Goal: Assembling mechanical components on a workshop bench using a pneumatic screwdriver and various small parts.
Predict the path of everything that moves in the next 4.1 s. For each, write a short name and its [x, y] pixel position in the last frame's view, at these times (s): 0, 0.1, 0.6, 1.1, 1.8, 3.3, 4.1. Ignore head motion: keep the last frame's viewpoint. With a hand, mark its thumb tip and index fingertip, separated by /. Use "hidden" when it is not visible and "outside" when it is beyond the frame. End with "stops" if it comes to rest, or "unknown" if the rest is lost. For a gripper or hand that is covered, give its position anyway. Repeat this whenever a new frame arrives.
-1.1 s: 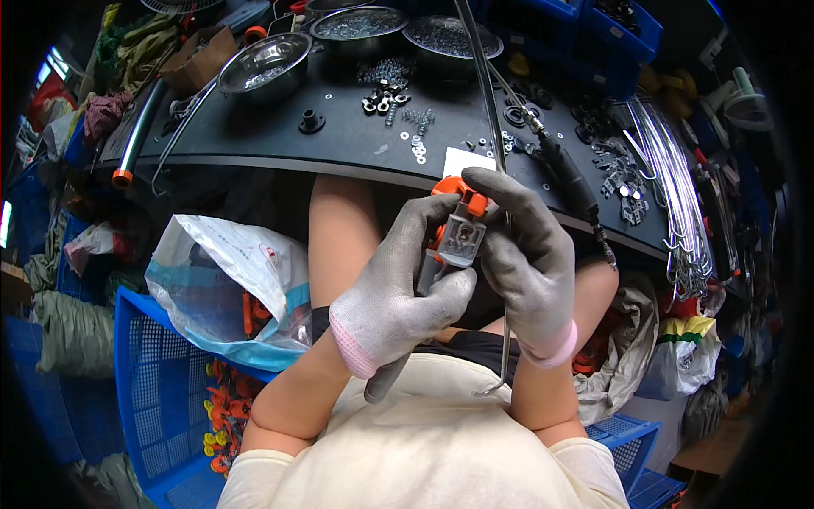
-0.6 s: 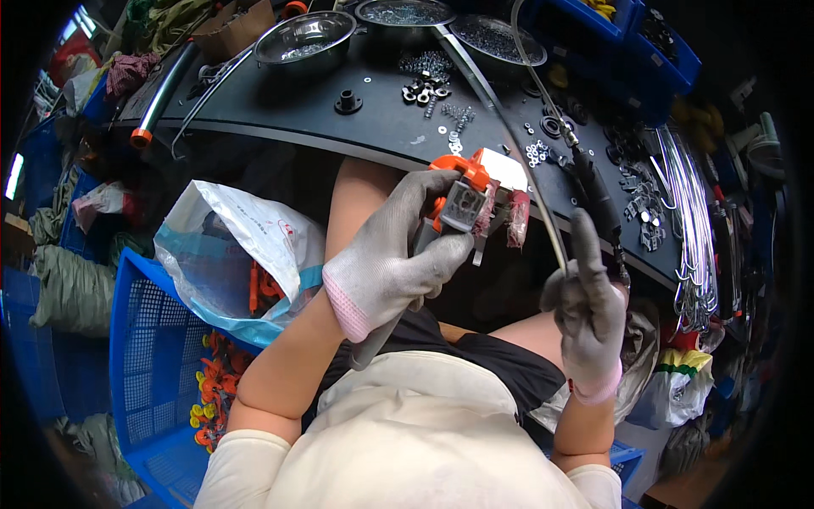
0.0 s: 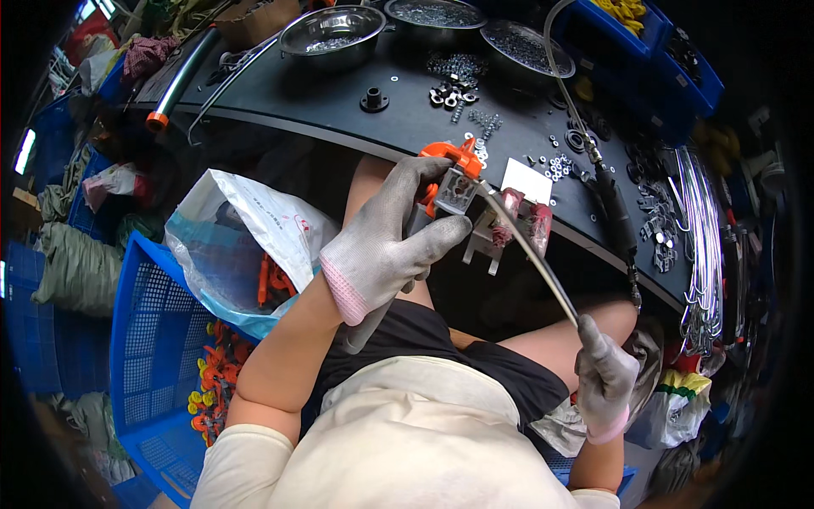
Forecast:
orange caulking gun handle assembly: [450, 185] [453, 185] [522, 249] [522, 245] [469, 194] [422, 146] [490, 175]
hooked steel rod: [539, 265] [537, 262] [587, 221] [591, 222] [679, 286] [496, 262] [516, 231]
left hand: [462, 225]/[446, 176] [467, 226]/[452, 176] [532, 286]/[524, 236] [538, 256]/[521, 238] [476, 209]/[467, 194] [440, 202]/[431, 134] [492, 238]/[508, 163]
right hand: [587, 357]/[581, 316] [586, 357]/[582, 311] [495, 319]/[537, 208] [480, 309]/[534, 208] [665, 322]/[640, 244] [525, 337]/[515, 296] [528, 238]/[513, 231]

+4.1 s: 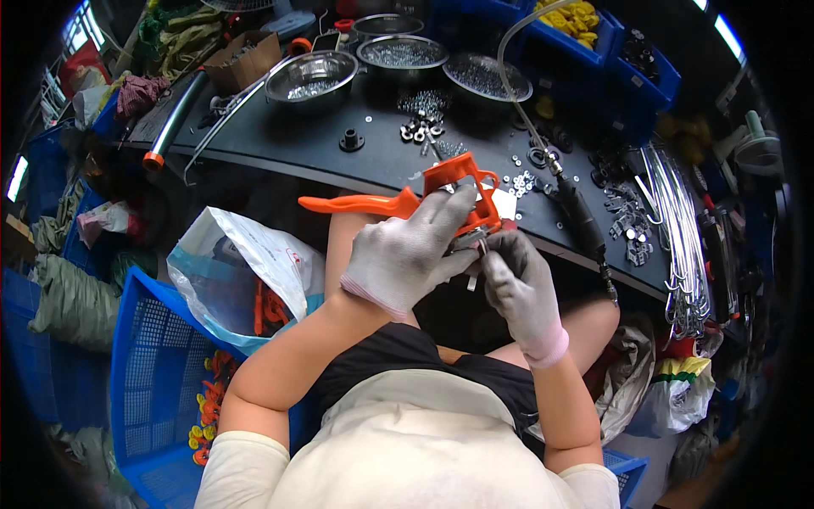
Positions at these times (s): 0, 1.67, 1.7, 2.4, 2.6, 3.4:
orange caulking gun handle assembly: [452, 200] [495, 247] [496, 253] [483, 255] stops
hooked steel rod: [483, 247] hidden hidden [496, 237] [496, 237] hidden
orange plastic cap: hidden hidden hidden hidden [613, 393] [590, 145]
left hand: [460, 254]/[464, 187] [500, 272]/[517, 230] [503, 278]/[519, 236] [426, 97]/[417, 87] [409, 102]/[406, 93] [495, 254]/[497, 242]
right hand: [491, 250]/[478, 246] [615, 346]/[613, 344] [601, 358]/[601, 359] [567, 386]/[569, 384] [615, 394]/[621, 387] [585, 140]/[579, 135]

